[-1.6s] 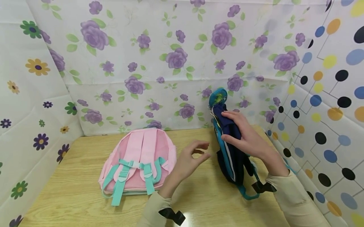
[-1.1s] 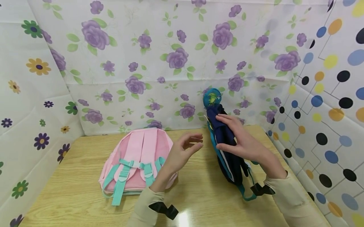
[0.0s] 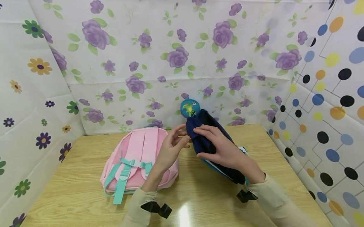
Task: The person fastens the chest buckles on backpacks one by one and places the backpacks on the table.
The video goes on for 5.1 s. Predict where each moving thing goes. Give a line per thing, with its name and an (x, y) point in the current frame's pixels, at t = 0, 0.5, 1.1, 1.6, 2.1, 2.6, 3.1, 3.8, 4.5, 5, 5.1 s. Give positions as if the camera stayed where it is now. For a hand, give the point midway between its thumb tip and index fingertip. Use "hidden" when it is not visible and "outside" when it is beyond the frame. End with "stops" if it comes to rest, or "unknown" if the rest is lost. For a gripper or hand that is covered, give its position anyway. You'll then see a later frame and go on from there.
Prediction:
navy backpack with teal straps: (215, 146) (211, 149) (210, 153) (211, 155) (212, 155) (214, 156) stops
left hand: (185, 130) (180, 137) (177, 147) (177, 154) (180, 157) (183, 158) (195, 156) (212, 155) (228, 153) (234, 155) (235, 156)
right hand: (194, 143) (186, 151) (188, 157) (198, 157) (214, 153) (223, 152) (227, 152) (233, 153) (238, 154) stops

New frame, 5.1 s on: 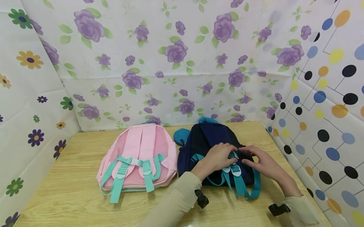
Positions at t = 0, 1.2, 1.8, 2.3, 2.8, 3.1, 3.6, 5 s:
left hand: (234, 154) (229, 149) (228, 146) (220, 148) (211, 150) (208, 152) (206, 153) (205, 153)
right hand: (237, 153) (234, 153) (230, 155) (227, 157) (224, 160) (225, 161) (221, 159) (217, 157)

